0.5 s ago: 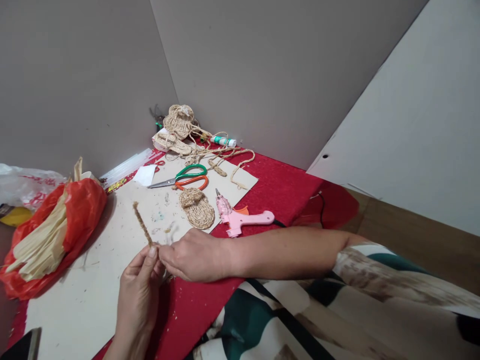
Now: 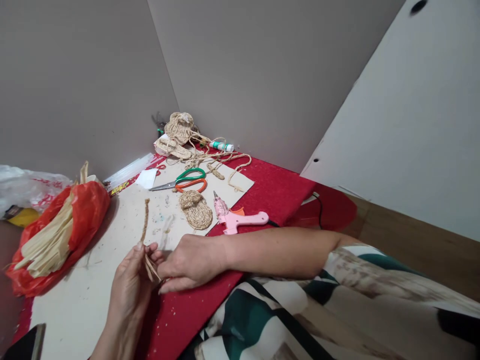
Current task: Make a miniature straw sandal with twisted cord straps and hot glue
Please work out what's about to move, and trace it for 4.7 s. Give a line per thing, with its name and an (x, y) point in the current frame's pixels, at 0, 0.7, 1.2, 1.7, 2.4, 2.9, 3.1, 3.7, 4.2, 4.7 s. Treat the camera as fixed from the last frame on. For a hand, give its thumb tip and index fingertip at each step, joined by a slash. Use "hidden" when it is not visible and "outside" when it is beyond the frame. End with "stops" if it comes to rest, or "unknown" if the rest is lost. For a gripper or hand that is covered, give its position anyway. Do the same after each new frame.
short braided straw cord: (143, 237) (168, 232) (172, 232) (153, 225) (153, 224) (150, 227) (151, 228) (160, 230) (162, 231) (163, 233)
pink hot glue gun: (233, 219) (233, 219) (233, 219) (233, 219) (234, 221) (256, 153) (230, 185) (184, 235) (187, 241) (189, 244)
left hand: (149, 244)/(150, 250) (166, 252)/(169, 252) (170, 251)/(166, 254) (155, 246)/(149, 250) (152, 247)/(150, 250) (152, 249)/(152, 249) (150, 249)/(151, 251) (153, 245)/(157, 260) stops
right hand: (162, 290)/(167, 277) (159, 231)/(166, 240) (165, 227)/(176, 238) (197, 193)/(206, 201) (253, 226)/(238, 215) (262, 183)/(249, 180) (213, 211)/(194, 189) (180, 251)/(182, 246) (186, 258)/(192, 246) (192, 258)/(196, 244)

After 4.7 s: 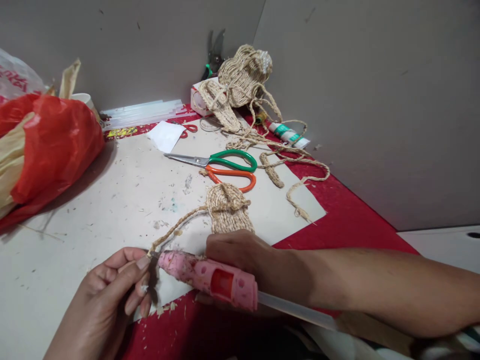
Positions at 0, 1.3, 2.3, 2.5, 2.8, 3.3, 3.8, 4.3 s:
short braided straw cord: (169, 233) (165, 230) (162, 230) (166, 228) (166, 225) (125, 205) (132, 216) (120, 217)
pink hot glue gun: (212, 278) (213, 280) (216, 277) (215, 281) (215, 287) (220, 277) (338, 188) (347, 219)
left hand: (152, 254)/(153, 273) (158, 254)/(148, 258) (148, 255)/(141, 259) (148, 255)/(143, 264) (146, 257)/(137, 267) (103, 252)/(86, 253) (105, 260)/(86, 273) (100, 255)/(84, 267)
right hand: (208, 298)/(224, 281) (218, 291)/(237, 279) (215, 294)/(231, 283) unknown

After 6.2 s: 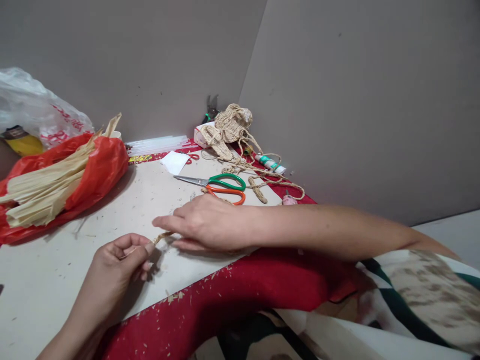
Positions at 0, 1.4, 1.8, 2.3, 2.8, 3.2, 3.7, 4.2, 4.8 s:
short braided straw cord: (161, 236) (171, 250) (171, 254) (171, 251) (168, 251) (171, 247) (173, 239) (174, 245) (173, 256)
left hand: (157, 244)/(151, 254) (168, 258)/(158, 264) (170, 262)/(161, 268) (167, 255)/(160, 271) (170, 258)/(160, 261) (170, 262)/(164, 240) unknown
right hand: (174, 238)/(164, 229) (174, 258)/(177, 264) (180, 260)/(190, 266) (179, 271)/(165, 248) (177, 254)/(179, 267) (182, 249)/(184, 264) (184, 241)/(187, 255) (183, 249)/(188, 262) (184, 260)/(194, 270)

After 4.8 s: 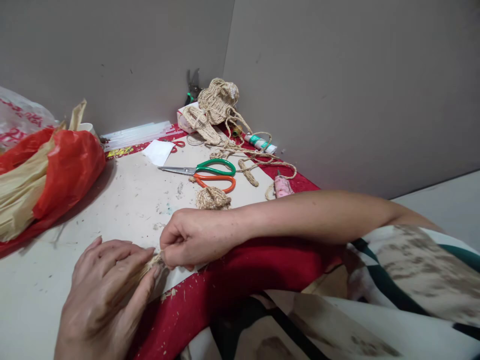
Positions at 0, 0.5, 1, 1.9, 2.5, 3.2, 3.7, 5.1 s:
short braided straw cord: (157, 259) (156, 235) (155, 244) (156, 255) (155, 258) (150, 221) (132, 223) (121, 268)
left hand: (151, 272)/(155, 256) (124, 267)/(119, 234) (133, 266)/(129, 236) (145, 271)/(153, 258) (148, 273)/(151, 261) (111, 252)/(103, 248) (112, 247)/(110, 284) (117, 263)/(111, 266)
right hand: (170, 262)/(180, 270) (166, 240)/(170, 254) (167, 251)/(171, 260) (165, 266)/(179, 270) (163, 265)/(180, 264) (158, 224)/(160, 243) (138, 229)/(136, 253) (123, 276)/(127, 307)

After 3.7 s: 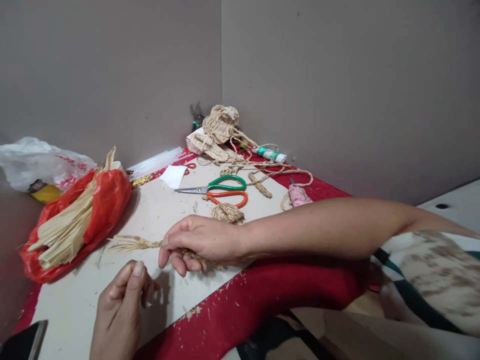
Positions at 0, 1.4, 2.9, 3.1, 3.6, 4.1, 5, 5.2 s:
short braided straw cord: (157, 244) (151, 283) (161, 298) (152, 295) (151, 316) (151, 303) (144, 344) (135, 350)
scissors with green and orange handles: (213, 190) (213, 190) (213, 190) (213, 190) (209, 193) (217, 176) (198, 287) (195, 292)
left hand: (144, 265)/(144, 299) (149, 279)/(144, 282) (162, 275)/(159, 276) (158, 271)/(151, 267) (155, 284)/(153, 278) (151, 271)/(147, 269) (152, 307)/(148, 290) (146, 310)/(146, 294)
right hand: (163, 249)/(163, 270) (154, 290)/(159, 316) (148, 247)/(163, 245) (195, 196)/(196, 199) (228, 197)/(223, 189) (216, 194)/(226, 177) (210, 299)/(226, 261) (209, 298)/(229, 263)

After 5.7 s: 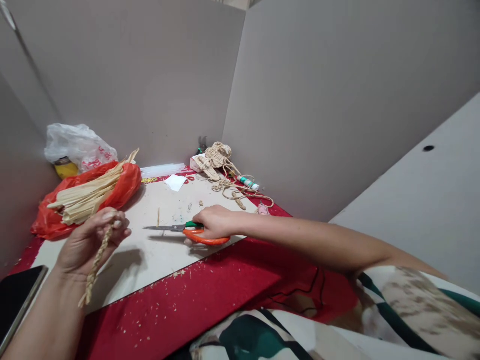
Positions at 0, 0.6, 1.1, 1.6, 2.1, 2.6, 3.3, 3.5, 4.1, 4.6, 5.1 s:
short braided straw cord: (98, 258) (97, 251) (115, 228) (138, 264) (158, 274) (154, 269) (156, 268) (158, 267) (173, 261) (151, 236) (155, 230)
scissors with green and orange handles: (186, 230) (164, 235) (180, 221) (183, 200) stops
left hand: (119, 218)/(110, 220) (108, 206)/(101, 209) (96, 201)/(102, 199) (148, 224)/(145, 230) (169, 241)/(170, 246) (169, 238)/(169, 243) (172, 238)/(172, 248) (173, 237)/(175, 245) (144, 213)/(142, 228) (175, 233)/(167, 227) (178, 230)/(174, 238)
right hand: (186, 244)/(202, 234) (168, 245)/(180, 226) (181, 228)/(193, 215) (173, 214)/(165, 204) (170, 241)/(164, 241) (172, 236)/(163, 235) (174, 241)/(173, 241) (177, 241)/(175, 241) (186, 228)/(185, 226) (183, 228)/(186, 228) (186, 243)/(179, 244)

